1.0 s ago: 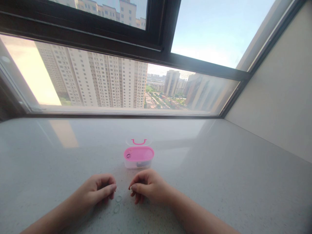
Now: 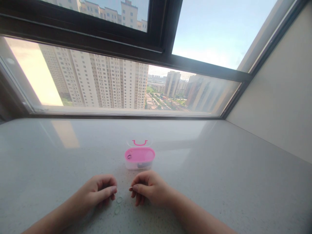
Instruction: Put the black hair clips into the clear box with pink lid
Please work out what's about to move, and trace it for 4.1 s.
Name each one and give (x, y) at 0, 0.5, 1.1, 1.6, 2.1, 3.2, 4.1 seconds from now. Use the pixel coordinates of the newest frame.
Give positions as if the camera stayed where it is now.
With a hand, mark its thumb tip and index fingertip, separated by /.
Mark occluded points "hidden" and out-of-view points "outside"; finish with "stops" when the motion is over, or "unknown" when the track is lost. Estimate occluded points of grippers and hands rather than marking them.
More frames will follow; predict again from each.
right hand: (130, 189)/(131, 192) (129, 195)/(133, 193) (131, 194)/(134, 191) (131, 200)/(134, 190) (131, 199)/(132, 192) (130, 195)/(133, 194) (129, 197)/(133, 194)

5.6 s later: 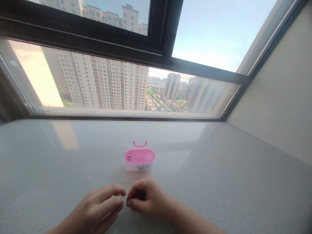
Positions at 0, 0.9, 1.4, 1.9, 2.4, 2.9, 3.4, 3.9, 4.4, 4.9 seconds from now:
small beige hair tie: (123, 200) (121, 202) (120, 194) (120, 188) (125, 167) (141, 151) (140, 151) (139, 153) stops
small beige hair tie: (127, 201) (124, 201) (121, 193) (121, 188) (127, 167) (142, 151) (141, 151) (139, 153) stops
left hand: (116, 206)/(124, 207) (117, 203)/(127, 200) (116, 198)/(123, 193) (116, 192)/(120, 189) (125, 166)/(127, 166) (140, 151)/(142, 156) (139, 150)/(144, 152) (130, 156)/(130, 158) (116, 215)/(119, 211) (117, 210)/(120, 214)
right hand: (127, 206)/(126, 205) (122, 208)/(120, 203) (127, 223)/(118, 198) (128, 204)/(122, 196) (123, 211)/(120, 203) (123, 210)/(118, 202) (123, 209)/(118, 202) (128, 202)/(121, 196) (129, 203)/(122, 203) (132, 200)/(129, 196)

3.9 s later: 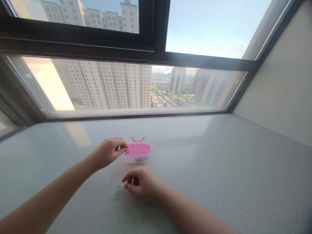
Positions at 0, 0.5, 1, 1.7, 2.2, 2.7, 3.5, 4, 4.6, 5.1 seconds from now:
small pale green hair tie: (118, 189) hidden hidden hidden (126, 177) stops
small pale green hair tie: (117, 196) hidden hidden hidden (123, 174) (123, 175) (124, 175) (126, 179) (126, 178) (126, 176)
left hand: (127, 149)/(128, 151) (116, 197)/(119, 195) (117, 194)/(119, 197) (124, 182)/(123, 182) (124, 176)/(122, 177) (123, 175)/(123, 180) (125, 174)/(123, 178) (126, 180)/(126, 183) (127, 178)/(125, 183) (126, 176)/(125, 181)
right hand: (126, 188)/(121, 184) (128, 189)/(122, 189) (131, 187)/(128, 184) (133, 184)/(126, 178) (130, 182)/(125, 180) (128, 184)/(126, 181) (128, 183)/(128, 187) stops

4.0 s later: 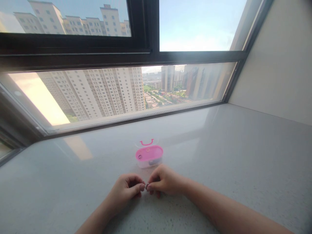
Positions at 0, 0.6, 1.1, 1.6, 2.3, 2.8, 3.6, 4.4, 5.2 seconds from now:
small pale green hair tie: (145, 185) (144, 184) (144, 182) (143, 182) (141, 180) (138, 176) (141, 181) stops
left hand: (145, 186)/(145, 190) (146, 184)/(144, 189) (144, 182)/(143, 187) (144, 182)/(142, 186) (143, 180)/(141, 187) (140, 176)/(138, 181) (143, 181)/(140, 185) stops
right hand: (147, 190)/(148, 193) (145, 191)/(149, 192) (147, 190)/(147, 192) (144, 184)/(145, 187) (144, 185)/(145, 186) (144, 183)/(145, 185) (150, 188)/(149, 188) stops

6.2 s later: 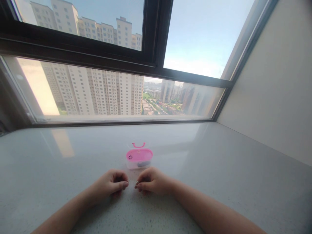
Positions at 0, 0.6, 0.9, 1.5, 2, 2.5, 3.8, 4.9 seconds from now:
right hand: (136, 188)/(136, 190) (136, 189)/(136, 190) (136, 189)/(137, 191) (137, 189)/(137, 191) (136, 190)/(136, 191) (136, 190)/(137, 191) (135, 188)/(136, 191) (136, 195)/(137, 196)

